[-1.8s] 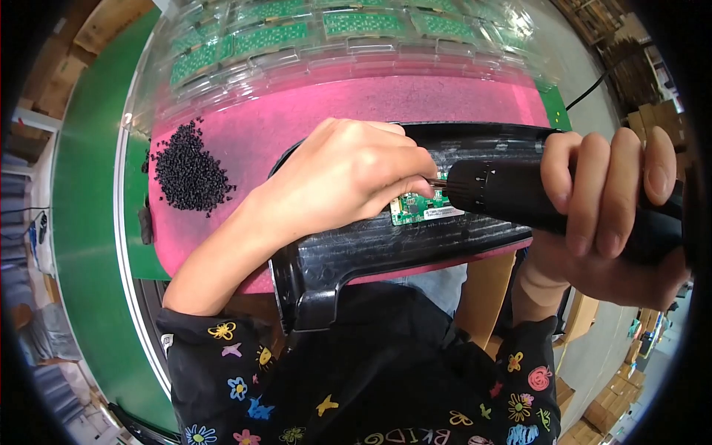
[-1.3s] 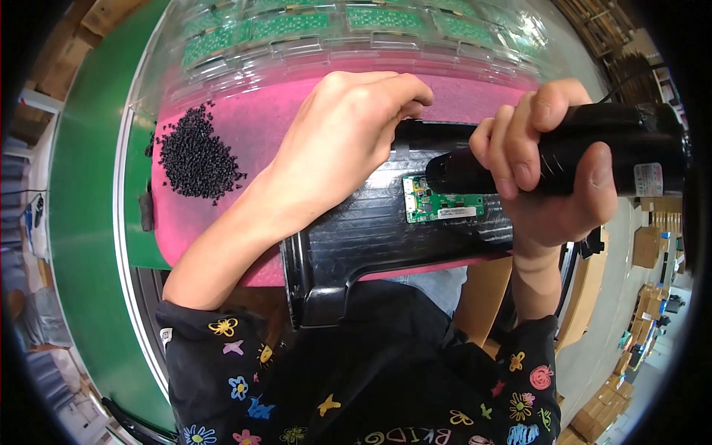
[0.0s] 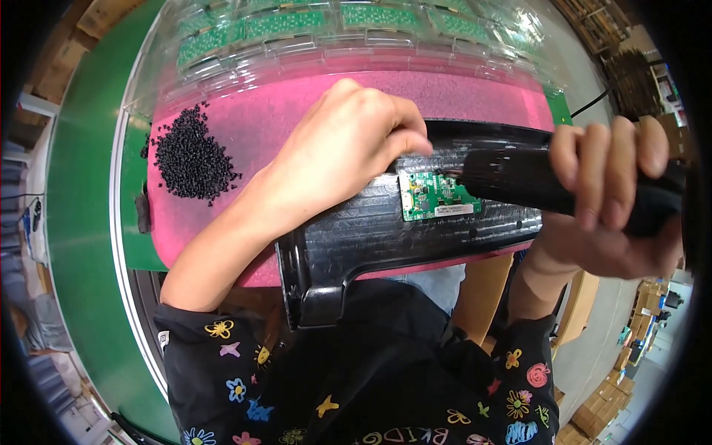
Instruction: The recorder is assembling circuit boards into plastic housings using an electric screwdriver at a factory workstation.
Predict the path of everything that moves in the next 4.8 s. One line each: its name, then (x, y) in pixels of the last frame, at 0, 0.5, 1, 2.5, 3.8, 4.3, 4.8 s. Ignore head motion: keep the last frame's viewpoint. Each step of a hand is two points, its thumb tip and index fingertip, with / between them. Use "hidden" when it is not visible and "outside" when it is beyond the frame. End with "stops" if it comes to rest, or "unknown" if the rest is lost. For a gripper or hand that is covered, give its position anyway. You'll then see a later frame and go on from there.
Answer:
black electric screwdriver: (545, 184) (536, 140) (554, 159) (609, 194) hidden (577, 12) (609, 94)
left hand: (421, 145)/(422, 137) (417, 89)/(389, 95) (410, 147)/(414, 128) (419, 157)/(431, 146) (384, 144)/(387, 140) (388, 150)/(382, 145) (334, 132)/(342, 130)
right hand: (679, 243)/(648, 162) (608, 134)/(520, 97) (636, 166)/(554, 106) (637, 199)/(590, 155) unknown

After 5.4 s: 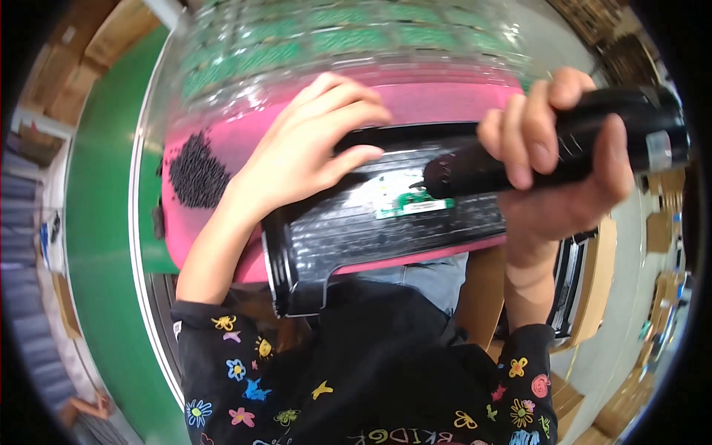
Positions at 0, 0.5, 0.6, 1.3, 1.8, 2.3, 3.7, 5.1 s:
black electric screwdriver: (562, 147) (479, 180) (469, 186) (551, 203) (546, 201) (531, 208) (527, 83) (586, 133)
black plastic housing with circuit board: (412, 200) (412, 200) (412, 200) (412, 200) (412, 200) (412, 200) (439, 179) (471, 135)
left hand: (373, 157)/(381, 119) (377, 180)/(394, 130) (376, 179)/(393, 130) (376, 179)/(395, 131) (371, 183)/(394, 132) (373, 182)/(395, 131) (328, 177)/(349, 110) (305, 119)/(303, 98)
right hand: (619, 115)/(551, 83) (543, 174)/(459, 132) (516, 191)/(453, 141) (646, 228)/(589, 155) (619, 232)/(563, 156) (588, 293)/(557, 192) (520, 93)/(532, 76) (610, 220)/(619, 218)

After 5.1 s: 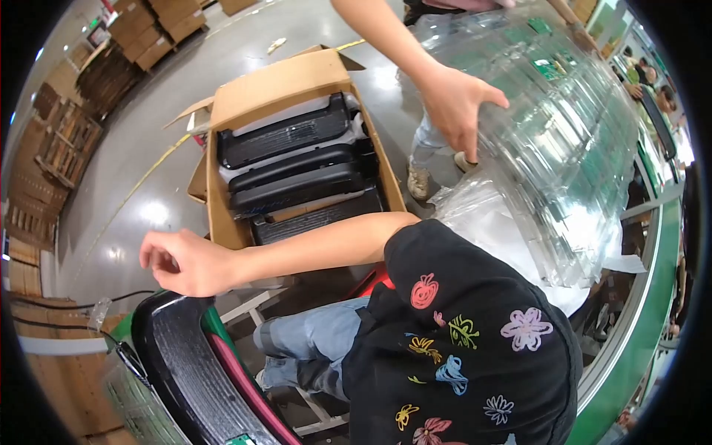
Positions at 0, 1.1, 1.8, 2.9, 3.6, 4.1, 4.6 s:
black plastic housing with circuit board: (198, 384) (164, 346) (160, 334) (180, 338) (178, 339) (199, 375) (228, 397)
left hand: outside outside outside outside outside/(235, 439) outside outside
right hand: (167, 265)/(160, 253) (566, 93)/(565, 89) (596, 105)/(599, 106) (619, 105)/(617, 103) (658, 187)/(649, 190) (648, 202)/(648, 183) (629, 297)/(656, 276)

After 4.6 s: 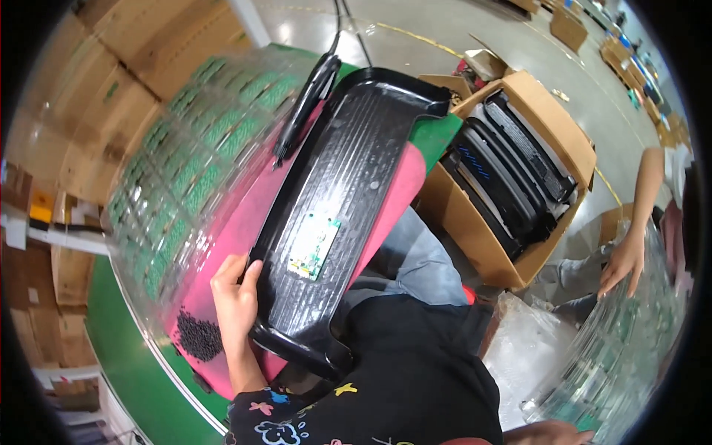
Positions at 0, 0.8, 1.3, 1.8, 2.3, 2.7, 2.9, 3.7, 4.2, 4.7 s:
black plastic housing with circuit board: (332, 206) (172, 218) hidden hidden hidden hidden hidden hidden hidden outside
black plastic housing: (481, 209) (481, 209) (481, 209) (468, 211) (461, 213) (445, 207) (453, 207) (555, 144) (566, 171) (361, 234)
left hand: (256, 267)/(251, 256) (163, 349)/(151, 336) (166, 291)/(151, 283) (197, 314)/(183, 304) (257, 307)/(243, 296) (370, 201)/(366, 187) (413, 185)/(412, 173) (457, 233)/(452, 194) (436, 234)/(430, 189) (253, 328)/(236, 316)

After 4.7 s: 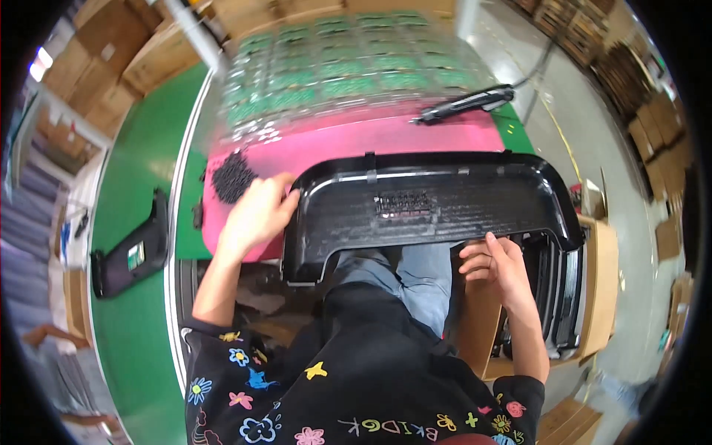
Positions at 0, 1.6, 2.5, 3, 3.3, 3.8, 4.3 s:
black plastic housing: (428, 206) (410, 205) stops
green circuit board: hidden (274, 26) (298, 28) (365, 121) (377, 130) (381, 185) (381, 188)
left hand: (293, 195)/(289, 178) (183, 289)/(180, 284) (310, 244)/(271, 206) (327, 156)/(334, 96) (342, 165)/(351, 108) (360, 209)/(366, 168) (359, 215)/(366, 175)

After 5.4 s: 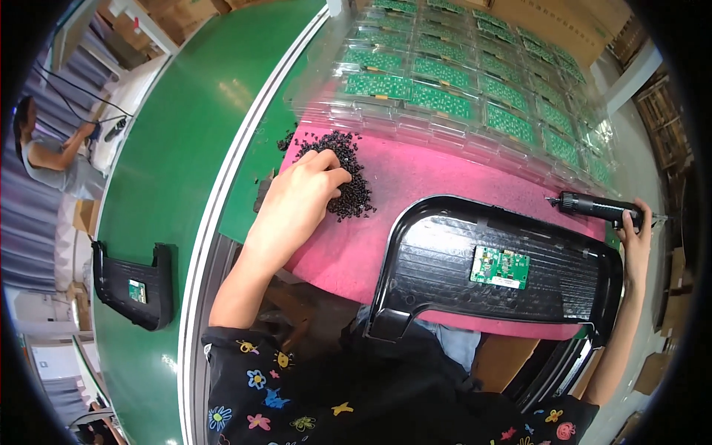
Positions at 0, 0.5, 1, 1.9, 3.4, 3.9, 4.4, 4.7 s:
black electric screwdriver: (601, 208) (620, 189) (627, 268) (615, 322) (614, 246) (606, 298) (600, 274) (586, 243)
left hand: (332, 193)/(343, 176) (374, 163)/(377, 153) (528, 240)/(540, 230) (517, 254)/(529, 234) (451, 250)/(485, 248) (497, 269)/(511, 254) (478, 241)/(488, 231) (469, 247)/(468, 236)
right hand: (627, 212)/(634, 199) (657, 179)/(631, 147) unknown

